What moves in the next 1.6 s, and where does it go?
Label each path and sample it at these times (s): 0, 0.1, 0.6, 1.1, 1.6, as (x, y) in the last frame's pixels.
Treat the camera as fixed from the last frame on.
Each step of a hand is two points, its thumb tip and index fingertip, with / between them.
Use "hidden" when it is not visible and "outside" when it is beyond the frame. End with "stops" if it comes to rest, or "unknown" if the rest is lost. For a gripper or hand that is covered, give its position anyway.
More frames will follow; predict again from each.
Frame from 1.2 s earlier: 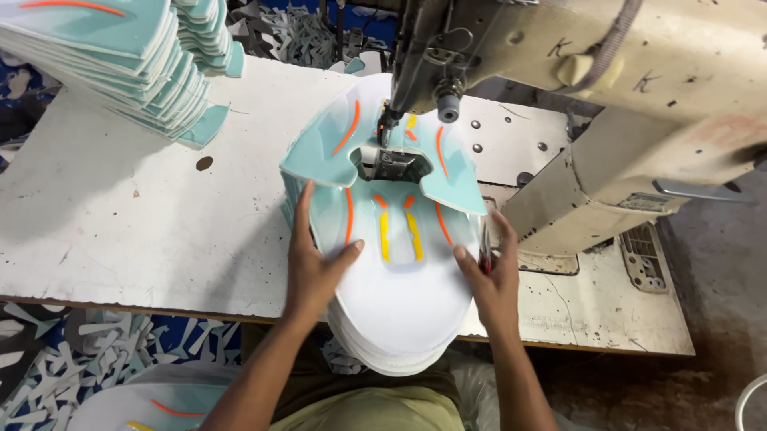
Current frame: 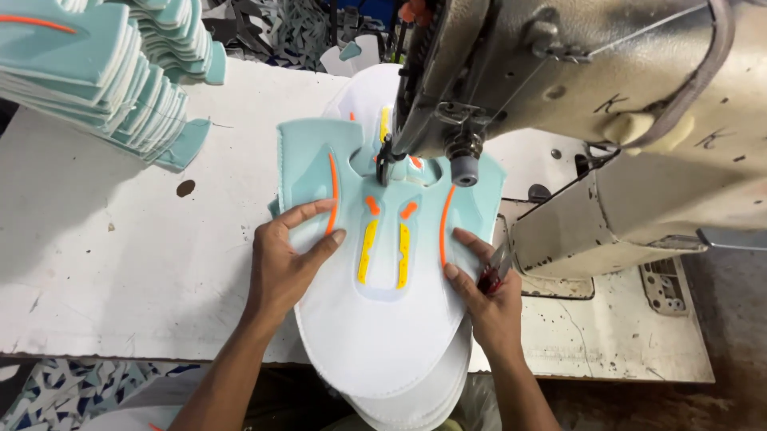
mint and white shoe upper: (383, 251) (384, 246) (387, 221) (383, 208) (381, 200)
red-handled thread snips: (494, 271) (494, 260) (493, 217) (484, 202) (482, 172)
mint and white shoe upper: (374, 105) (374, 105) (374, 105) (374, 105) (350, 72)
left hand: (342, 235)/(333, 207) (343, 230)/(334, 202) (346, 207)/(336, 180) (256, 142)/(243, 133) (305, 88)/(314, 73)
right hand: (445, 270)/(456, 237) (447, 260)/(456, 228) (448, 222)/(456, 196) (441, 206)/(449, 179) (475, 186)/(481, 162)

